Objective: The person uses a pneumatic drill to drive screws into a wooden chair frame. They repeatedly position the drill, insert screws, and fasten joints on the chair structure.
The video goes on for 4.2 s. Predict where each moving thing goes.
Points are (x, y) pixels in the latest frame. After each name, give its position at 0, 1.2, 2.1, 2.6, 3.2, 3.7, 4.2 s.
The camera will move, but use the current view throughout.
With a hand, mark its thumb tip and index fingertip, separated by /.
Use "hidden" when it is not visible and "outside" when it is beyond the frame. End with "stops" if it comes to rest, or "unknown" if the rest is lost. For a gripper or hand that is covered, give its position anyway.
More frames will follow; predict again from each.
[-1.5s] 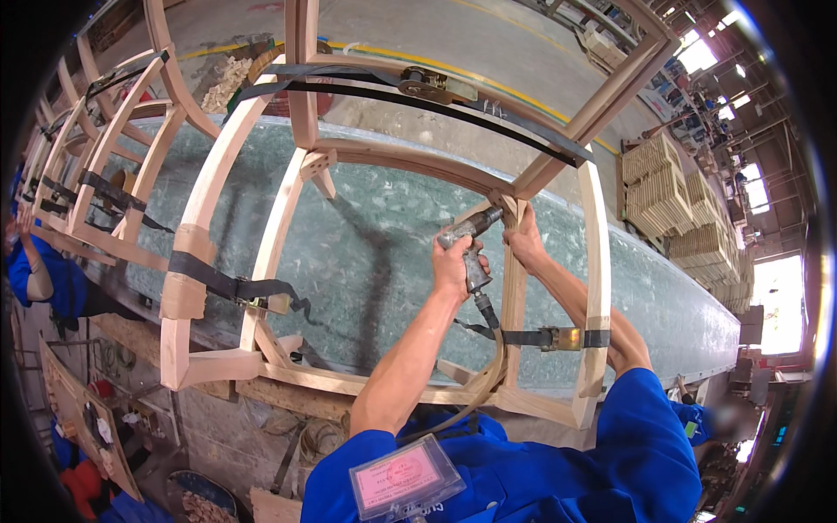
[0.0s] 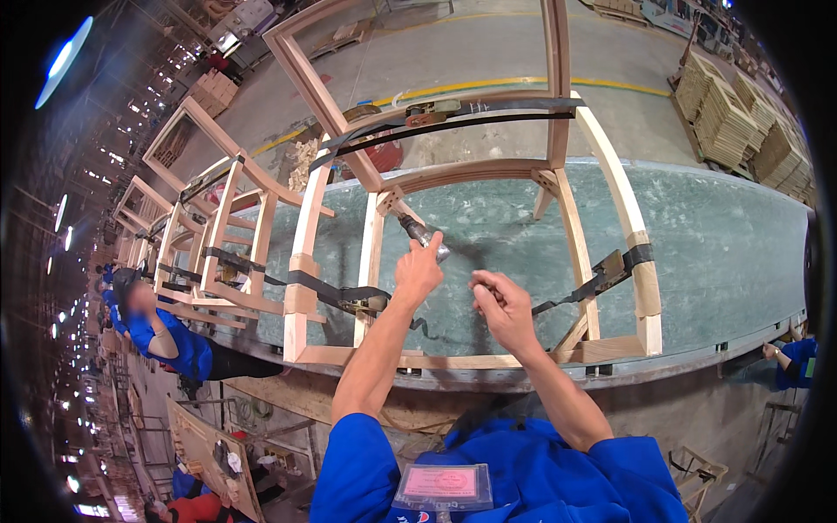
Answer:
silver pistol-grip pneumatic drill: (425, 238) (434, 242) (438, 214) (437, 212) (439, 209) (465, 195) (473, 221)
left hand: (433, 266)/(439, 235) (438, 254)/(435, 219) (434, 246)/(433, 215) (435, 244)/(433, 212) (436, 241)/(433, 209) (450, 234)/(445, 199) (460, 264)/(457, 222)
right hand: (480, 289)/(475, 276) (446, 237)/(437, 247) (419, 176)/(420, 169) (417, 171)/(419, 166) (418, 170)/(419, 167) (433, 166)/(437, 152) (487, 345)/(490, 319)

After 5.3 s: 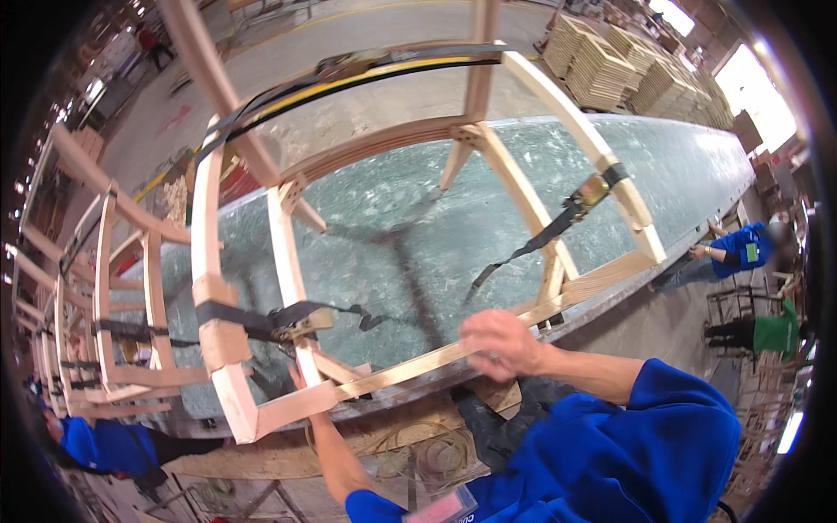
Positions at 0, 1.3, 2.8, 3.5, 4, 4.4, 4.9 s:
long thin wooden stick: hidden hidden outside (658, 472) (587, 301) (588, 280) (588, 266)
left hand: (324, 366)/(294, 350) (479, 443)/(457, 452) outside (492, 368)/(451, 353) (455, 289)/(419, 280) (468, 254)/(427, 254) (477, 246)/(438, 249)
right hand: (470, 360)/(468, 344) (524, 239)/(521, 231) outside/(454, 519) (553, 301)/(546, 289) (564, 295)/(555, 288) (556, 285)/(546, 279) (556, 281)/(548, 276)

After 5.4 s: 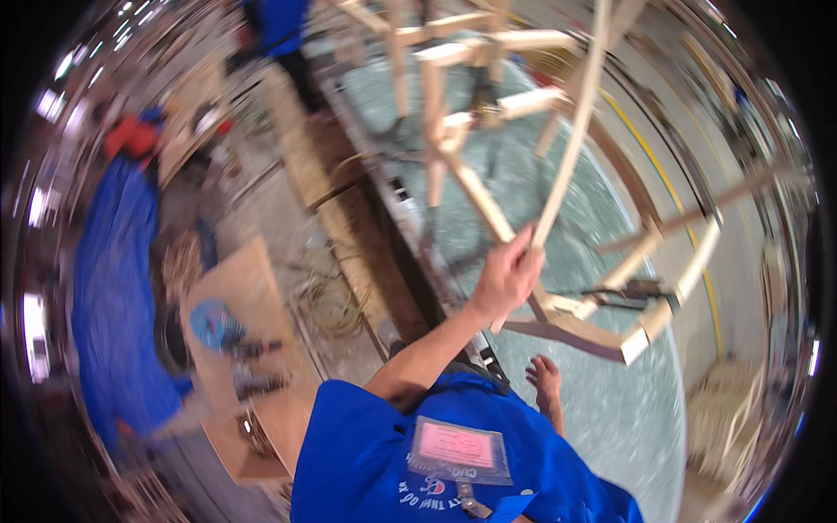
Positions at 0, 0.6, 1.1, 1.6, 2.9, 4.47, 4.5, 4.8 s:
long thin wooden stick: (573, 150) (260, 364) stops
handful of brass screws: hidden hidden hidden hidden (218, 414) (236, 399) (236, 397) (243, 386)
left hand: (526, 250)/(525, 227) (265, 361)/(264, 368) (251, 432)/(252, 432) (262, 404)/(263, 405) (242, 427)/(244, 424) (239, 418)/(242, 414) (245, 416)/(249, 414) (272, 400)/(274, 400)
right hand: (532, 355)/(533, 351) (454, 324)/(458, 314) (250, 357)/(252, 350) (262, 385)/(263, 381) (209, 408)/(214, 415) (227, 390)/(230, 398) (226, 388)/(229, 396) (234, 378)/(235, 384)

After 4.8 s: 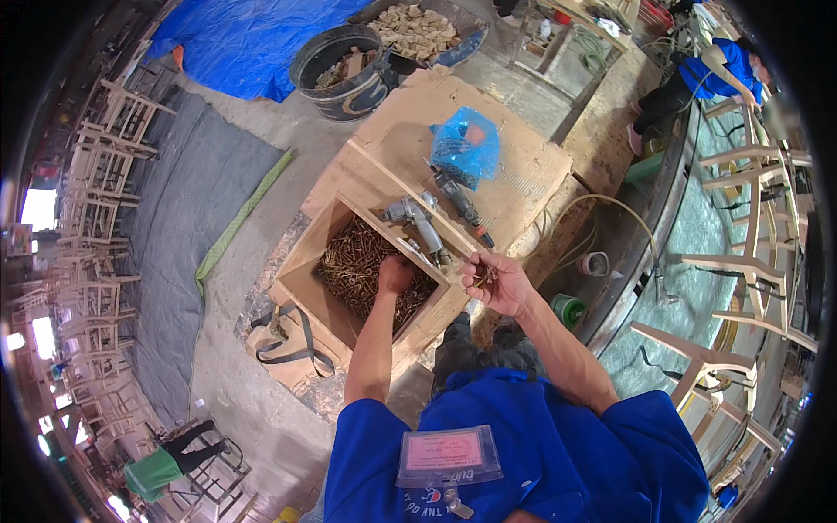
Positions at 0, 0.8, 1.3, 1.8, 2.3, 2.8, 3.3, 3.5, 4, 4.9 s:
straight pneumatic screwdriver with orange collar: (460, 204) (460, 204) (457, 207) (502, 186) (684, 364) (660, 415) (649, 442) (645, 450) stops
handful of brass screws: (485, 275) (536, 248) (603, 343) (622, 333) (677, 415) (664, 453) (648, 466) (640, 471) hidden hidden
left hand: (418, 261)/(413, 257) (494, 220)/(490, 212) (492, 204)/(465, 179) (517, 201)/(533, 173) (688, 379)/(699, 362) (671, 423)/(668, 425) (659, 449)/(654, 449) (655, 459)/(650, 458) stops
right hand: (483, 253)/(478, 259) (536, 233)/(522, 240) (615, 328)/(614, 331) (638, 322)/(631, 319) (687, 420)/(688, 409) (668, 463)/(670, 454) (651, 472)/(653, 463) (642, 476)/(645, 466) (639, 480)/(642, 472) (637, 478)/(639, 471)

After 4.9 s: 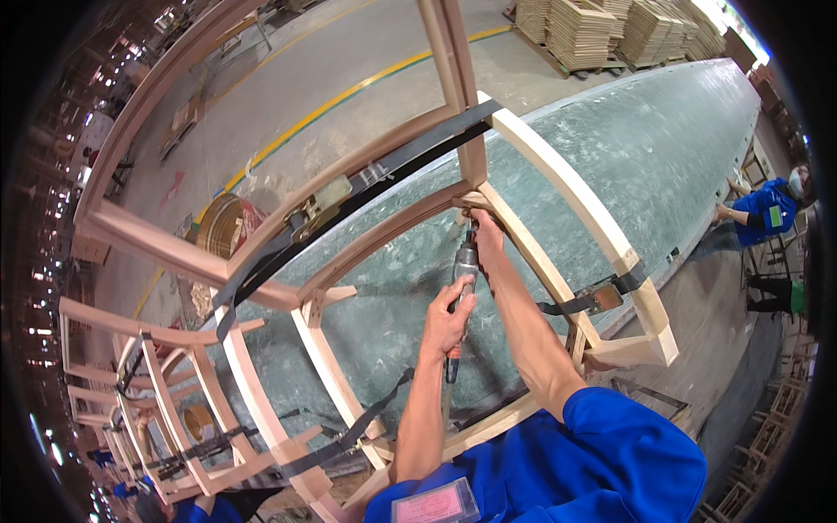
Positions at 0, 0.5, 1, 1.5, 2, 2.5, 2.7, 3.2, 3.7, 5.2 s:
straight pneumatic screwdriver with orange collar: (464, 278) (462, 286) (449, 285) (456, 279) (459, 281) (460, 301) (474, 377) (485, 447) (481, 479) (323, 485)
handful of brass screws: hidden hidden hidden (518, 196) (526, 187) (503, 245) (495, 278) (481, 364) (480, 404) (425, 387)
left hand: (473, 298)/(468, 279) (469, 307)/(467, 293) (458, 303)/(454, 287) (466, 288)/(442, 259) (463, 284)/(445, 257) (467, 307)/(443, 275) (472, 398)/(445, 349) (482, 474)/(456, 424) (469, 498)/(452, 453) (308, 495)/(261, 454)
right hand: (472, 209)/(462, 215) (473, 215)/(457, 223) (480, 211)/(475, 223) (521, 175)/(515, 180) (541, 168)/(529, 160) (522, 219)/(509, 221) (512, 249)/(500, 257) (498, 320)/(483, 338) (483, 366)/(475, 386) (435, 361)/(426, 366)

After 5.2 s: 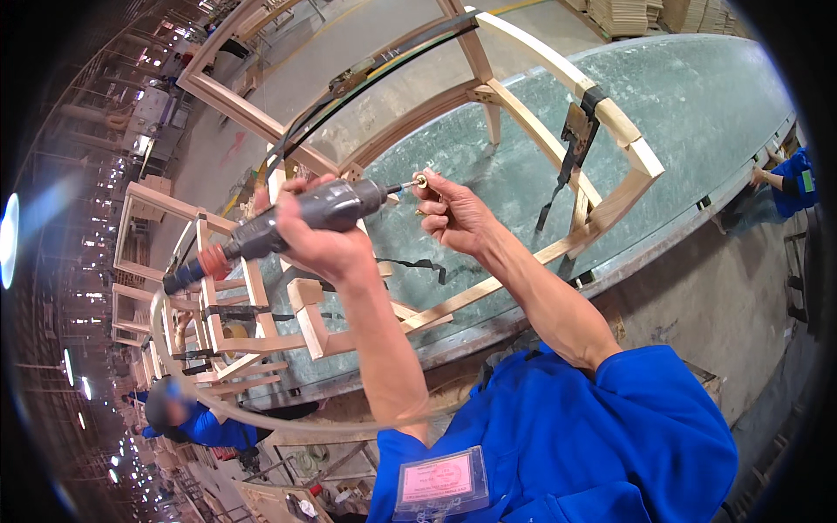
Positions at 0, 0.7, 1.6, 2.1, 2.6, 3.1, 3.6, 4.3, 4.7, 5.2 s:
straight pneumatic screwdriver with orange collar: (307, 216) (395, 150) (430, 216) (434, 227) (432, 221) (429, 224) (427, 226) (431, 232) stops
handful of brass screws: (425, 196) (417, 250) hidden hidden hidden hidden hidden hidden hidden hidden
left hand: (289, 193)/(272, 183) (415, 129)/(405, 138) (448, 207)/(437, 213) (452, 215)/(440, 221) (453, 210)/(442, 216) (450, 212)/(438, 218) (446, 219)/(433, 225) (450, 225)/(437, 231) stops
right hand: (433, 168)/(427, 177) (405, 258)/(416, 268) (405, 301)/(416, 298) (405, 298)/(417, 303) (404, 291)/(414, 300) (405, 296)/(417, 302) (414, 290)/(424, 293) (425, 306)/(427, 311) (428, 301)/(431, 306) (440, 301)/(431, 305)

